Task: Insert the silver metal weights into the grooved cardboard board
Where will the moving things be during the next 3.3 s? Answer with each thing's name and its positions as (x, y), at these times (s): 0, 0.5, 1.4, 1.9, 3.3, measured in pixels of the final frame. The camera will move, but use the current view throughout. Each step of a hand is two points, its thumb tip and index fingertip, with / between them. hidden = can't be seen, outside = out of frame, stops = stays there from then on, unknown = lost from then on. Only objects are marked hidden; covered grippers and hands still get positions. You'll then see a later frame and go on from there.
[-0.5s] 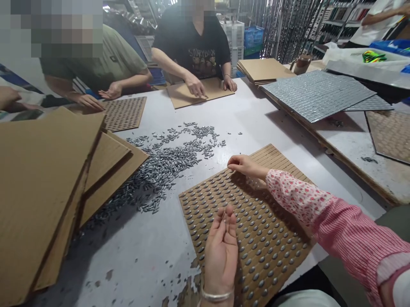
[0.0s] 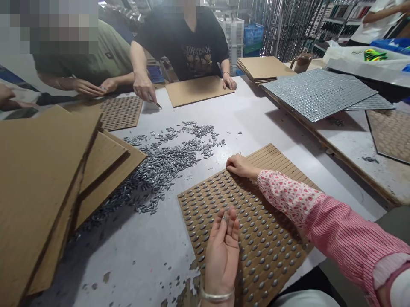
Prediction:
left hand: (225, 222)/(223, 213) (226, 218)/(224, 214) (221, 221)/(221, 219) (220, 223)/(222, 219) (165, 198)/(146, 193)
right hand: (228, 167)/(227, 168) (230, 219)/(228, 215) (229, 165)/(229, 165) (228, 169)/(229, 167) (253, 163)/(254, 161)

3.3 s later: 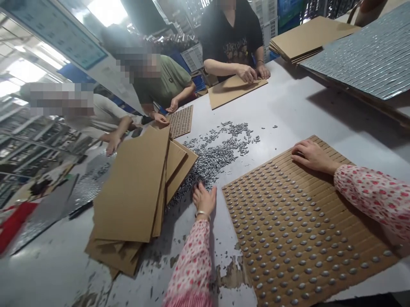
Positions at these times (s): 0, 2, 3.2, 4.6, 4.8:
handful of silver metal weights: hidden (293, 306) (317, 283) outside outside
left hand: (214, 186)/(202, 182) (293, 283)/(282, 267) (305, 266)/(308, 263) (337, 283)/(339, 279) (338, 281)/(339, 276)
right hand: (293, 158)/(294, 156) (378, 193)/(363, 181) outside (347, 269)/(348, 265) (353, 303)/(352, 288)

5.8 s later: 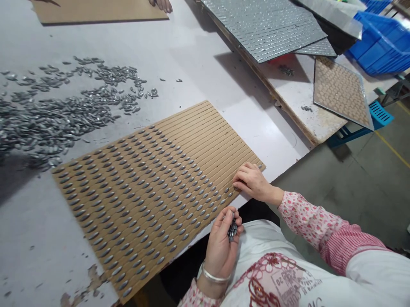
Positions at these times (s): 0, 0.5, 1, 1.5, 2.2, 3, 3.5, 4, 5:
handful of silver metal weights: (233, 229) (232, 232) (229, 233) (229, 225) (234, 227) (237, 223) (237, 221) (237, 221) (244, 218)
left hand: (233, 211)/(234, 210) (232, 211)/(234, 210) (227, 210)/(230, 209) (227, 209)/(231, 203) (237, 208)/(236, 206) (238, 207)/(239, 206) (238, 205)/(238, 201) (238, 203)/(235, 201) (243, 201)/(243, 196)
right hand: (233, 184)/(236, 183) (230, 185)/(233, 183) (227, 196)/(231, 194) (242, 179)/(245, 181) (240, 187)/(244, 183) (247, 171)/(248, 172) (246, 171)/(245, 171) (244, 203)/(244, 201) (257, 165)/(254, 166)

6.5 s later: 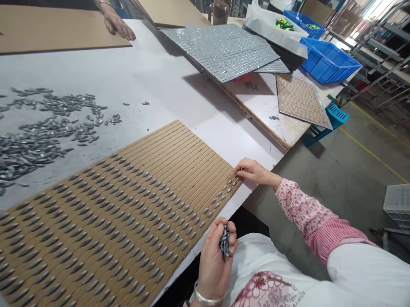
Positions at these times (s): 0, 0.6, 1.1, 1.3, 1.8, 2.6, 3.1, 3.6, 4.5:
handful of silver metal weights: (225, 242) (227, 245) (225, 246) (227, 245) (226, 247) (219, 251) (204, 255) (204, 258) (209, 252)
left hand: (225, 223)/(225, 223) (227, 222)/(228, 222) (225, 223)/(226, 223) (226, 222)/(226, 222) (225, 223)/(225, 225) (216, 229)/(215, 229) (199, 237)/(204, 229) (200, 239)/(202, 232) (205, 235)/(204, 221)
right hand: (237, 173)/(235, 174) (227, 183)/(233, 179) (236, 177)/(239, 175) (236, 179)/(239, 177) (238, 173)/(240, 174) (227, 217)/(227, 211) (202, 222)/(209, 218) (200, 209)/(207, 205) (207, 241)/(205, 233)

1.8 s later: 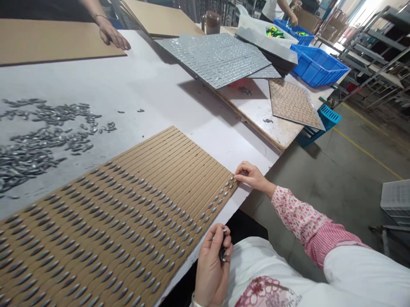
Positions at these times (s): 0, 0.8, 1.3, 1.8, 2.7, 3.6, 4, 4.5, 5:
handful of silver metal weights: (223, 252) (216, 256) (201, 261) (201, 264) (206, 257) (207, 261) stops
left hand: (221, 227)/(222, 229) (212, 233)/(212, 233) (196, 242)/(200, 235) (197, 245)/(199, 237) (202, 240)/(201, 226) (205, 241)/(206, 235) (205, 242)/(207, 234) (208, 241)/(209, 234) (205, 237)/(206, 236)
right hand: (234, 177)/(236, 177) (223, 221)/(223, 215) (198, 227)/(205, 223) (196, 215)/(204, 210) (204, 246)/(202, 238) (208, 203)/(211, 202) (206, 198)/(204, 200) (203, 206)/(207, 205) (208, 238)/(208, 231)

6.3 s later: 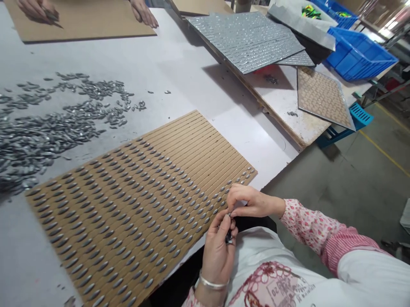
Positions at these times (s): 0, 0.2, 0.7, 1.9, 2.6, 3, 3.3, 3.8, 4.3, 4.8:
right hand: (233, 215)/(232, 212) (235, 184)/(237, 183) (236, 174)/(238, 174) (241, 169)/(242, 170) (243, 177)/(240, 177) (247, 163)/(246, 165) (242, 178)/(242, 176) (222, 194)/(223, 194) (214, 191)/(214, 192) (214, 196)/(216, 195)

